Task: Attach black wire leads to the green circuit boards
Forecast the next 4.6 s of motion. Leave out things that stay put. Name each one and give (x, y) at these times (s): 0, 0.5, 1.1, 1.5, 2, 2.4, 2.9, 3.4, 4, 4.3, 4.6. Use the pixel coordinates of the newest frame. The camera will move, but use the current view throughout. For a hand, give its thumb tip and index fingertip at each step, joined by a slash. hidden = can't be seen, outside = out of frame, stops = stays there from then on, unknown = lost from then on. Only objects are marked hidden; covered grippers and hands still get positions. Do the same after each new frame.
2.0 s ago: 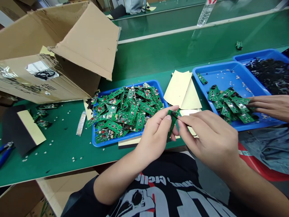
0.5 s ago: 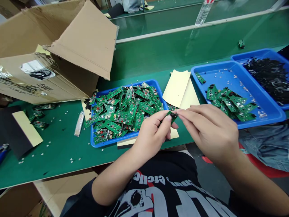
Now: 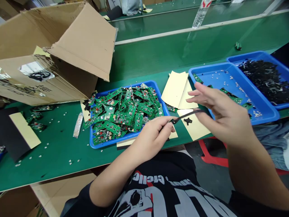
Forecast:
green circuit board: (172, 122) (177, 122) hidden hidden hidden (173, 126) (170, 121) (167, 123) (170, 124) (175, 128) (176, 129)
thin black strip lead: (187, 115) (200, 119) (180, 126) (182, 132) (176, 127) (174, 128) (175, 119) (176, 110) (182, 116) (181, 122) (179, 126)
left hand: (174, 126)/(182, 126) (172, 129)/(185, 111) (166, 129)/(180, 121) (169, 129)/(178, 123) (164, 130)/(175, 121) (167, 131)/(178, 121) (172, 130)/(169, 109) (163, 116)/(169, 107) (167, 122)/(179, 116) (171, 128)/(187, 122) (171, 128)/(183, 136)
right hand: (195, 111)/(194, 87) (200, 103)/(184, 130) (180, 128)/(185, 144) (181, 132)/(187, 150) (178, 128)/(183, 140) (174, 126)/(180, 133) (181, 120)/(184, 126) (184, 113)/(185, 120) (190, 112)/(185, 115) (185, 116)/(179, 119) (183, 122)/(176, 123)

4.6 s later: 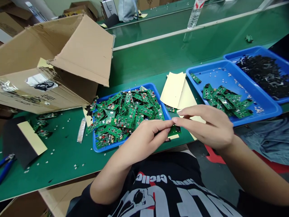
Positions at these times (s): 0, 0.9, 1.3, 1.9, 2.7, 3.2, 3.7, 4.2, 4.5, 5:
green circuit board: (174, 130) (170, 114) (164, 116) (168, 126) (170, 128) (168, 131) (170, 134) (218, 115) (232, 110) hidden
thin black strip lead: (177, 127) hidden hidden (171, 127) hidden hidden hidden hidden hidden hidden
left hand: (170, 130)/(181, 136) (165, 125)/(174, 115) (160, 124)/(171, 116) (164, 125)/(167, 117) (166, 127)/(174, 113) (166, 128)/(173, 118) (167, 126)/(174, 121) (221, 106)/(224, 104) (236, 100)/(237, 99) (205, 98)/(208, 96)
right hand: (180, 123)/(173, 125) (172, 119)/(172, 126) (170, 124)/(174, 127) (169, 130)/(175, 136) (170, 125)/(170, 129) (171, 125)/(177, 132) (186, 112)/(186, 117) (237, 116)/(240, 113) (224, 117)/(243, 106) (235, 108)/(253, 97)

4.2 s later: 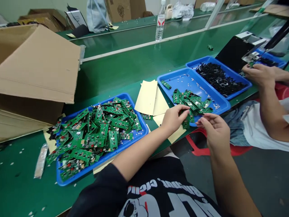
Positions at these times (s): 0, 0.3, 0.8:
green circuit board: (186, 119) (197, 112) hidden
left hand: (187, 111)/(189, 110) (198, 104)/(199, 103) (171, 107)/(174, 105)
right hand: (199, 119)/(202, 116) (192, 120)/(203, 109) (198, 111)/(209, 100)

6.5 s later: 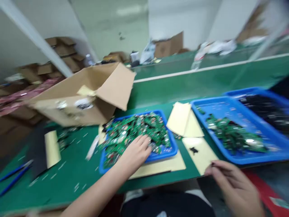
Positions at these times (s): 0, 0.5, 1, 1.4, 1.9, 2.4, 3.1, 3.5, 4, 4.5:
green circuit board: hidden hidden hidden (160, 159) (152, 161) (161, 169) (163, 170) (162, 170) (161, 166) (164, 167)
thin black strip lead: hidden hidden hidden (172, 151) (174, 159) (164, 155) (165, 155) (165, 156) (169, 155) (168, 162)

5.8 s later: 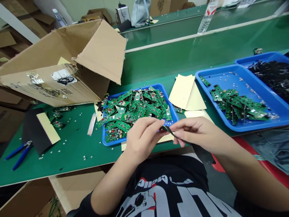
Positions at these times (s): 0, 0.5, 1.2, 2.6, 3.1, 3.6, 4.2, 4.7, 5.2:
green circuit board: (166, 129) (158, 125) (160, 128) (160, 135) (176, 150) (166, 129) (163, 127) (163, 129) (166, 130)
thin black strip lead: (175, 136) (179, 138) (172, 136) (190, 109) (189, 103) (191, 139) (178, 140) (178, 143) (168, 127)
left hand: (165, 132)/(165, 124) (159, 129)/(162, 126) (166, 131)/(162, 126) (165, 129)/(166, 145) (175, 149)/(174, 164) (168, 136)/(172, 123) (164, 130)/(162, 122) (169, 138)/(165, 121) (164, 130)/(173, 116)
right hand: (173, 135)/(168, 135) (177, 136)/(179, 142) (172, 138)/(176, 142) (177, 126)/(163, 126) (176, 130)/(167, 131) (211, 102)/(190, 102) (171, 133)/(172, 138) (169, 131)/(169, 135) (169, 126)/(169, 131)

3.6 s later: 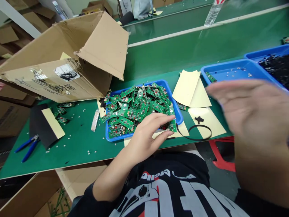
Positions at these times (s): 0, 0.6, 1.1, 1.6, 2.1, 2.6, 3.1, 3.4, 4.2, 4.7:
green circuit board: (171, 125) (167, 124) (167, 125) (170, 127) (179, 132) (215, 119) (235, 107) (246, 115) hidden hidden
thin black strip lead: (197, 136) (182, 136) (183, 140) (172, 124) (202, 124) (228, 124) (249, 124) (251, 124) (187, 126) (174, 120)
left hand: (172, 133)/(177, 119) (168, 126)/(166, 118) (173, 134)/(169, 117) (168, 126)/(177, 113) (180, 124)/(189, 118) (217, 108)/(220, 107) (231, 101)/(235, 97) (241, 112)/(248, 100) (146, 114)/(143, 109) (155, 107)/(144, 106)
right hand: (220, 97)/(197, 98) (175, 130)/(177, 135) (174, 127)/(173, 132) (174, 123)/(173, 128) (186, 120)/(186, 126) (250, 113)/(247, 116) (251, 120)/(248, 120) (250, 124)/(254, 123) (188, 125)/(189, 122) (171, 123)/(172, 119)

